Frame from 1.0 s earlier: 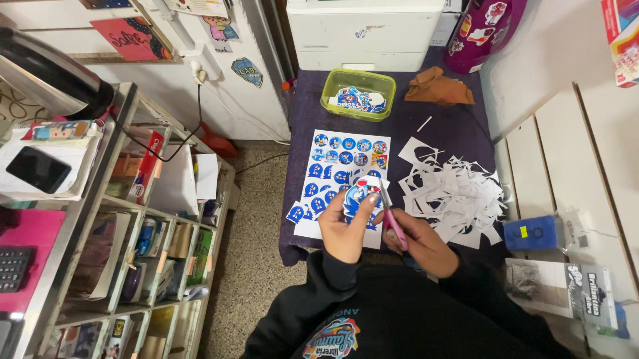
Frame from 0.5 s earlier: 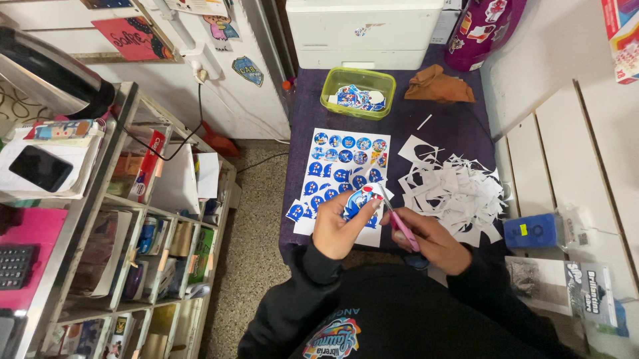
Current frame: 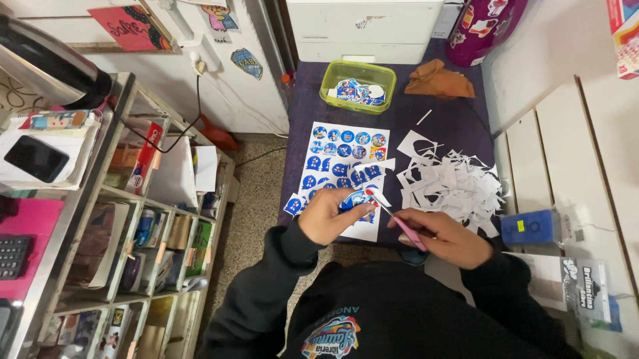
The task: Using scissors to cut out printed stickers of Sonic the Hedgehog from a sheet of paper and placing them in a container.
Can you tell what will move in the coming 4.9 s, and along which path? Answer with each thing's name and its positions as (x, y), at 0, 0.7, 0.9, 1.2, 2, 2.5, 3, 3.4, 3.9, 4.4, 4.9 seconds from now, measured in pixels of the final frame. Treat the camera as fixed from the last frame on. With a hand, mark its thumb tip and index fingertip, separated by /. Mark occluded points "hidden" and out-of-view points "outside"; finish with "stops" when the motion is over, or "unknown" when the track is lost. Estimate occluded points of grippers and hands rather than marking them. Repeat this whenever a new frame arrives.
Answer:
pink-handled scissors: (400, 223) (393, 223) (393, 224) (394, 219) (407, 215) (421, 201) (457, 181) (392, 179) (391, 96) (424, 117) (345, 198)
single Sonic sticker: (359, 200) (359, 202) (360, 202) (366, 199) (379, 185) (399, 166) (400, 145) (368, 178) (365, 99) hidden hidden
left hand: (369, 205)/(363, 213) (370, 208)/(367, 219) (374, 208)/(372, 218) (382, 207)/(380, 216) (385, 199)/(383, 204) (409, 183)/(403, 189) (412, 155)/(406, 161) (371, 186)/(362, 192) (308, 210)/(306, 206) (304, 223)/(303, 218) (333, 239)/(320, 200)
right hand: (402, 234)/(388, 227) (396, 241)/(377, 229) (394, 239)/(378, 231) (392, 236)/(376, 232) (406, 229)/(393, 225) (416, 214)/(405, 212) (446, 181)/(440, 176) (376, 188)/(384, 172) (377, 105)/(386, 96) (405, 119)/(412, 122) (346, 208)/(345, 185)

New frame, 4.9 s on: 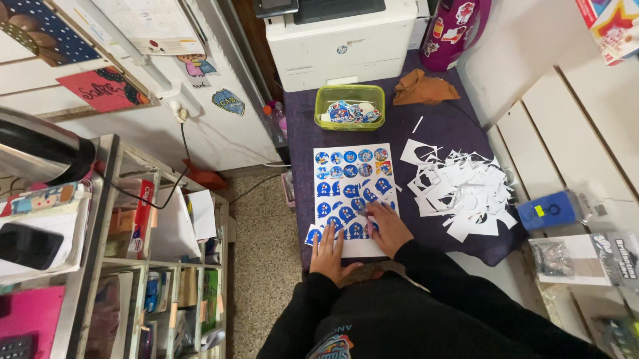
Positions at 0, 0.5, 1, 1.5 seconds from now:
pink-handled scissors: (368, 220) (410, 198) (411, 214) (412, 217)
left hand: (364, 263)/(343, 227) (362, 259)/(342, 228) (353, 244)/(339, 217) (330, 237)/(300, 219)
right hand: (371, 229)/(365, 207) (401, 208)/(407, 189) (413, 224)/(416, 211) (405, 230)/(414, 204)

